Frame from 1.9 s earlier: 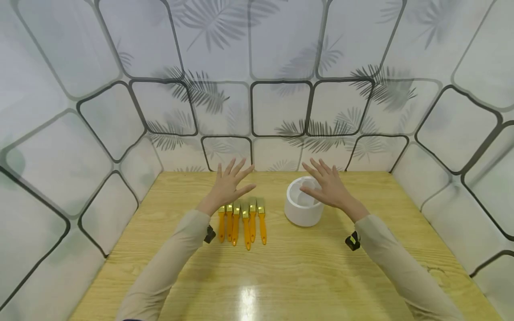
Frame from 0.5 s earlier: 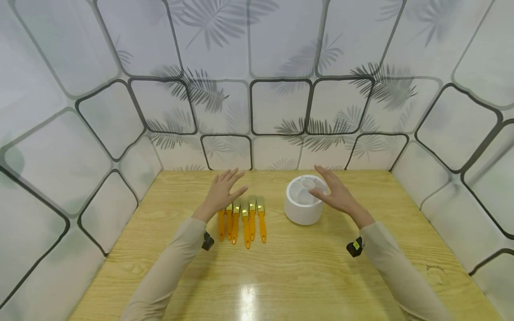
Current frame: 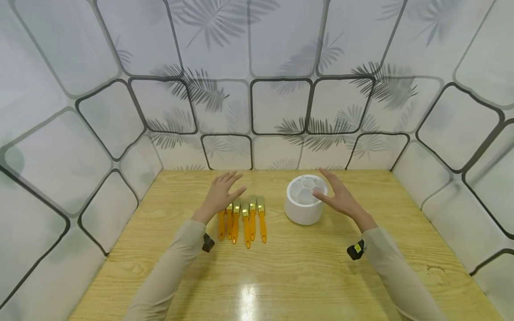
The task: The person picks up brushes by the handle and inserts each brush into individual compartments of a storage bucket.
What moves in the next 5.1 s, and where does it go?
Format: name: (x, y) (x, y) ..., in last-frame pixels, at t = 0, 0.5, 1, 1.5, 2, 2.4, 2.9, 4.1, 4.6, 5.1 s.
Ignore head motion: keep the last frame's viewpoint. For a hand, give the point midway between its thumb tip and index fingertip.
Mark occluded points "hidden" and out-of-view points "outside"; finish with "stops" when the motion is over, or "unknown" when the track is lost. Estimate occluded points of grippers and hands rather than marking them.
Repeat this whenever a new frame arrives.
left hand: (243, 182) (241, 184) (239, 186) (236, 188) (234, 191) (232, 193) (229, 196) (223, 203) (222, 208) (222, 212)
right hand: (316, 181) (319, 185) (318, 189) (319, 191) (321, 194) (319, 196) (319, 199) stops

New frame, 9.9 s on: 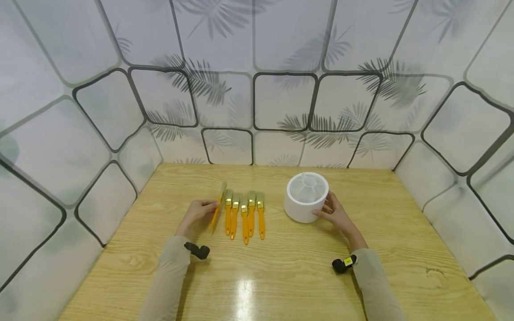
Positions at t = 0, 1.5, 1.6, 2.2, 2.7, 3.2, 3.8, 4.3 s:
orange-handled paint brush: (218, 207) (224, 199) (225, 199) (230, 197) (234, 195) (239, 192) (242, 190) (247, 187)
left hand: (219, 203) (225, 198) (225, 197) (230, 196) (234, 194) (239, 191) (242, 189) (246, 186)

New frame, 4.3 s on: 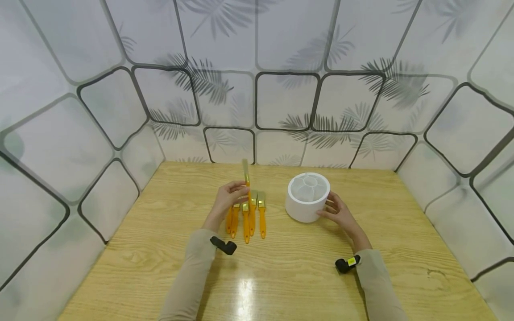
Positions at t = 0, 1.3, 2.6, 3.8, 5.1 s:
orange-handled paint brush: (248, 186) (263, 180) (276, 179) (286, 173) (295, 170)
left hand: (247, 185) (262, 179) (275, 177) (286, 172) (294, 170)

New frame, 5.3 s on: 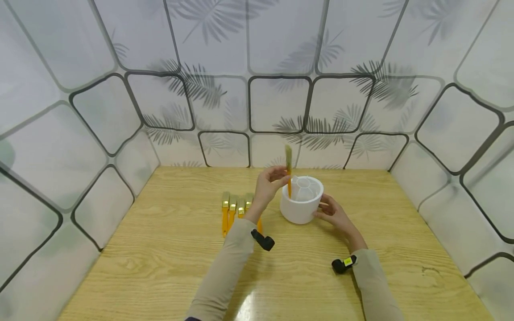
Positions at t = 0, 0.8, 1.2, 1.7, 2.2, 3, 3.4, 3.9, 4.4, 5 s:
orange-handled paint brush: (289, 174) (291, 179) (292, 180) (294, 186) stops
left hand: (288, 172) (290, 176) (291, 178) (290, 178) (286, 180) (275, 182) (269, 184) (262, 185) (258, 187) (252, 190)

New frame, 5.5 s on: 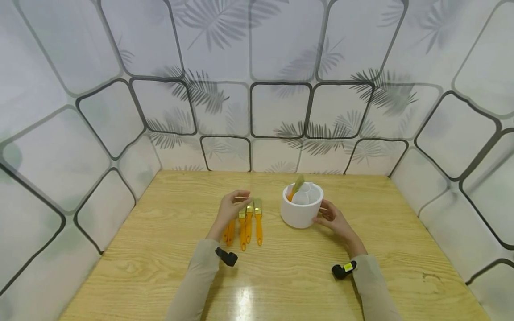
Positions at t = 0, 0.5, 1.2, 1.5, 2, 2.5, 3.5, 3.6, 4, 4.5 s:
orange-handled paint brush: (226, 232) (226, 232) (226, 232) (226, 232) (226, 232) (226, 232) (226, 232) (226, 232) (228, 216) (227, 216)
left hand: (250, 196) (247, 200) (242, 204) (240, 204) (236, 206) (232, 208) (228, 213) (227, 213) stops

